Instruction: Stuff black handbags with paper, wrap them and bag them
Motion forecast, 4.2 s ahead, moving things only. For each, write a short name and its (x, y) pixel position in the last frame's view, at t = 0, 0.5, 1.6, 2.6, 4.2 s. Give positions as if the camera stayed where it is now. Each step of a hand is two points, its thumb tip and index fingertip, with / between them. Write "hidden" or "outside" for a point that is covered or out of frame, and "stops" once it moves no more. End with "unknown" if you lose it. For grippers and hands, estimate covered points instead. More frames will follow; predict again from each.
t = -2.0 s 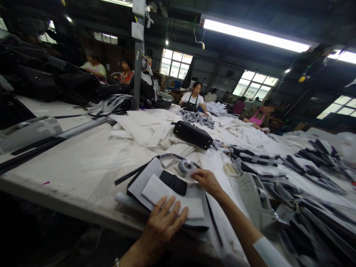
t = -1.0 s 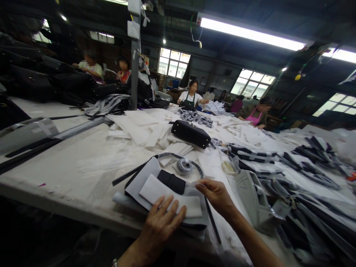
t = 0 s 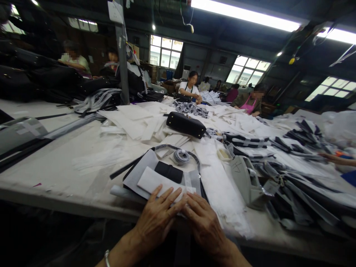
translucent white paper strip: (188, 189) (187, 193) (184, 238) (187, 201) (189, 192)
left hand: (171, 211)/(186, 198) (174, 215)/(186, 203) (177, 214)/(186, 206) (179, 211)/(186, 205) (186, 216)/(188, 203)
right hand: (190, 215)/(179, 203) (190, 218)/(181, 205) (185, 257)/outside (188, 230)/(183, 212) (185, 192)/(188, 196)

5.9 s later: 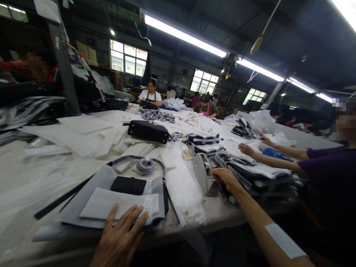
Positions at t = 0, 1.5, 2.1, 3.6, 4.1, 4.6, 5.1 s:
left hand: (136, 227)/(149, 215) (143, 230)/(146, 215) (142, 231)/(146, 215) (83, 233)/(98, 217) (77, 246)/(92, 226) (80, 232)/(95, 217) (79, 228)/(96, 216)
right hand: (213, 169)/(214, 173) (149, 184)/(146, 173) (149, 194)/(146, 171) (117, 222)/(103, 212) (106, 235)/(102, 212) (121, 217)/(104, 210) (114, 218)/(103, 208)

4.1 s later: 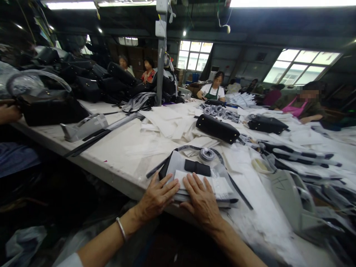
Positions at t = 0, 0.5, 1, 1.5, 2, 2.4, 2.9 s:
left hand: (172, 193)/(180, 186) (172, 185)/(181, 180) (173, 182)/(181, 180) (175, 200)/(186, 196) (175, 198)/(184, 194) (176, 192)/(190, 189) (179, 194)/(192, 185)
right hand: (185, 197)/(183, 179) (196, 191)/(185, 179) (193, 189)/(186, 177) (199, 200)/(189, 189) (184, 208)/(189, 187) (194, 194)/(192, 182) (188, 186)/(187, 182)

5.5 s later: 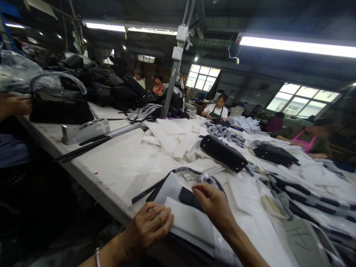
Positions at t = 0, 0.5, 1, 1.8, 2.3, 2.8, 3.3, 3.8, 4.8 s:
translucent white paper strip: hidden (179, 177) (173, 183) (176, 178) (179, 177) (174, 198) (174, 201) outside outside
left hand: (165, 222)/(174, 218) (160, 227)/(170, 222) (161, 224)/(171, 220) (162, 224)/(171, 219) (171, 225)/(180, 218) (169, 223)/(177, 209) (171, 217)/(177, 212) (179, 220)/(185, 212) (179, 243)/(188, 237)
right hand: (194, 192)/(190, 192) (179, 183)/(179, 179) (172, 182)/(171, 185) (177, 183)/(179, 180) (182, 172)/(183, 171) (181, 209)/(176, 199) outside/(166, 266) (182, 256)/(171, 256) outside

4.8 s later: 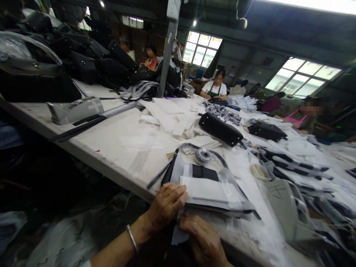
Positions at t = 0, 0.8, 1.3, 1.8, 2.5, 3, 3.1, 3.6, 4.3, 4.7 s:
translucent white paper strip: (180, 226) (183, 194) (188, 205) (186, 204) (186, 223) (184, 217) (186, 196) (186, 184) (187, 178) (187, 178)
left hand: (182, 201)/(189, 197) (183, 209)/(189, 199) (182, 197)/(188, 197) (184, 200)/(190, 199) (180, 203)/(188, 198) (180, 202)/(189, 198) (180, 206)/(189, 197) (182, 191)/(185, 196) (192, 202)/(196, 196) (189, 205)/(196, 195)
right hand: (192, 230)/(181, 231) (191, 206)/(186, 209) (188, 178)/(185, 169) (191, 183)/(186, 183) (195, 221)/(187, 229) (193, 219)/(186, 227) (194, 206)/(186, 211) (190, 186)/(193, 193) (189, 186)/(191, 188) (192, 180)/(191, 181)

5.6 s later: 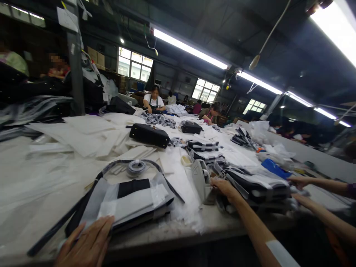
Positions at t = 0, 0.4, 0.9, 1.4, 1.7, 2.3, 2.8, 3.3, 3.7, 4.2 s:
translucent white paper strip: (159, 194) (159, 194) (159, 194) (159, 194) (159, 194) (159, 194) (159, 194) (159, 194) (159, 192) (162, 184)
translucent white paper strip: (108, 204) (108, 204) (108, 204) (108, 204) (108, 204) (108, 204) (108, 204) (108, 204) (110, 206) (119, 207)

